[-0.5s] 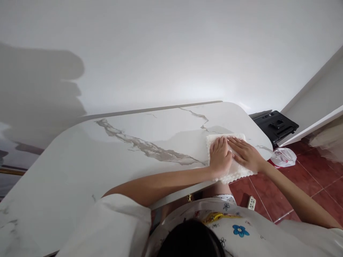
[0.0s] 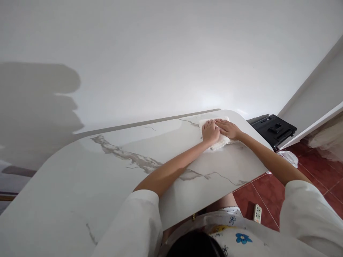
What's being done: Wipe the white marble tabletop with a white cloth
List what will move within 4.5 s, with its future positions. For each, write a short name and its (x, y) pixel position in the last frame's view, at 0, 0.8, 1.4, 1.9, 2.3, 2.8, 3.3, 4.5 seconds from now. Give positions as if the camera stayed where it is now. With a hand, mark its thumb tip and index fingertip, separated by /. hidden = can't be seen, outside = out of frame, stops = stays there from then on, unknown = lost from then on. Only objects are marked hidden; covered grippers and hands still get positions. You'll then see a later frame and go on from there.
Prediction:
white cloth with scalloped edge: (215, 133) (220, 125) (246, 168) (248, 141) (221, 125) (225, 115) (254, 136) outside
left hand: (215, 127)/(214, 120) (222, 121)/(220, 115) (244, 164)/(239, 147) (247, 135)/(246, 128) (221, 119)/(220, 114) (227, 111)/(224, 107) (258, 132)/(254, 124) outside/(23, 241)
right hand: (217, 130)/(212, 122) (223, 124)/(218, 117) (248, 164)/(239, 149) (250, 137)/(244, 129) (223, 120)/(218, 115) (227, 111)/(223, 107) (258, 133)/(252, 126) outside

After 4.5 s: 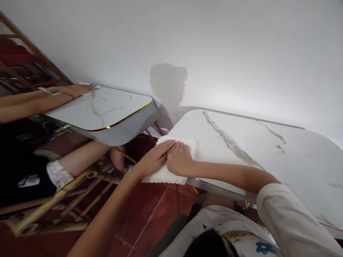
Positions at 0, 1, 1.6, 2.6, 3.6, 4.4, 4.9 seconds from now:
white cloth with scalloped edge: (171, 160) (194, 113) (202, 124) (192, 153) (208, 114) (207, 136) (199, 165)
left hand: (169, 154)/(178, 143) (196, 107)/(198, 108) unknown
right hand: (169, 157)/(173, 144) (196, 110)/(196, 106) (201, 122)/(203, 115) (194, 150)/(193, 137) (209, 112)/(207, 107) (206, 134)/(208, 125) (201, 166)/(200, 150)

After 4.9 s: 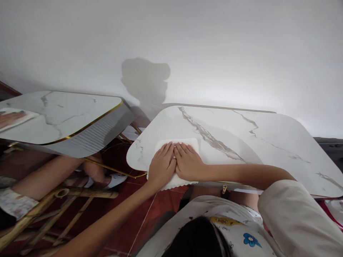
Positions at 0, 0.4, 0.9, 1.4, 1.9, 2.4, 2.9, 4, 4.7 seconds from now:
white cloth with scalloped edge: (175, 162) (194, 144) (195, 116) (211, 112) (207, 129) (201, 160) (223, 139) (236, 121) (220, 147)
left hand: (173, 157)/(176, 143) (193, 137)/(193, 129) (194, 112)/(196, 112) (211, 108)/(212, 108) (206, 124)/(209, 118) (201, 156)/(201, 141) (223, 132)/(224, 124) (236, 115)/(239, 115) (218, 143)/(223, 133)
right hand: (175, 163)/(174, 147) (194, 142)/(191, 130) (196, 115)/(192, 108) (211, 110)/(209, 105) (208, 128)/(207, 118) (203, 161)/(199, 146) (224, 136)/(221, 126) (237, 118)/(235, 112) (221, 147)/(220, 134)

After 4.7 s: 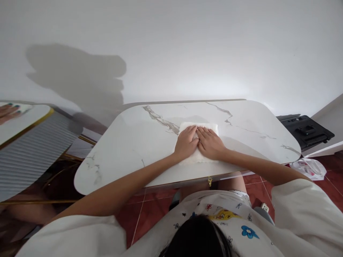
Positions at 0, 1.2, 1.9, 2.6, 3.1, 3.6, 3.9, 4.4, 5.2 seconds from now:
white cloth with scalloped edge: (198, 143) (209, 109) (228, 110) (230, 143) (255, 140) (230, 116) (224, 107) (238, 108) (270, 146)
left hand: (195, 139)/(199, 127) (207, 104)/(210, 104) (228, 106)/(230, 103) (229, 140)/(232, 129) (255, 137)/(258, 127) (230, 111)/(233, 107) (224, 102)/(226, 100) (240, 104)/(239, 101) (274, 141)/(274, 131)
right hand: (199, 142)/(196, 130) (211, 105)/(208, 101) (230, 107)/(228, 102) (233, 142)/(229, 130) (258, 138)/(254, 127) (233, 111)/(230, 106) (226, 102)/(223, 98) (240, 105)/(237, 100) (275, 142)/(271, 132)

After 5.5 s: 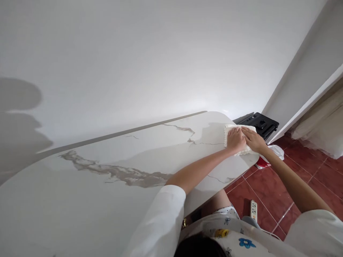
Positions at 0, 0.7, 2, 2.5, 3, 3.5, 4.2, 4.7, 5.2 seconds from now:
white cloth with scalloped edge: (241, 139) (211, 120) (70, 165) (8, 200) outside outside (62, 164) (91, 158) (42, 227)
left hand: (241, 135)/(241, 129) (210, 116)/(211, 113) (57, 157)/(68, 153) outside outside outside (48, 159)/(57, 149) (77, 154)/(85, 143) (21, 224)/(38, 197)
right hand: (243, 135)/(240, 129) (212, 117)/(211, 112) (52, 155)/(68, 152) outside/(9, 173) outside outside (54, 158)/(52, 150) (81, 155)/(88, 142) (24, 228)/(34, 200)

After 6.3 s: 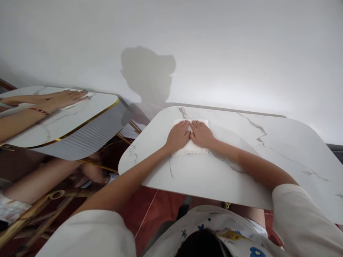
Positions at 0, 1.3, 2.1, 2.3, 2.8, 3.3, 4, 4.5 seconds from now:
white cloth with scalloped edge: (191, 137) (197, 135) (204, 152) (207, 137) (212, 115) (223, 124) (209, 170) (227, 139)
left hand: (188, 131)/(191, 123) (195, 129)/(198, 121) (202, 146)/(203, 135) (206, 130)/(208, 124) (211, 110)/(213, 108) (222, 118)/(224, 114) (207, 162)/(210, 147) (226, 132)/(229, 125)
right hand: (191, 132)/(190, 123) (196, 131)/(199, 121) (206, 147)/(203, 136) (209, 131)/(206, 124) (214, 110)/(211, 106) (224, 120)/(224, 114) (212, 165)/(209, 151) (231, 134)/(225, 127)

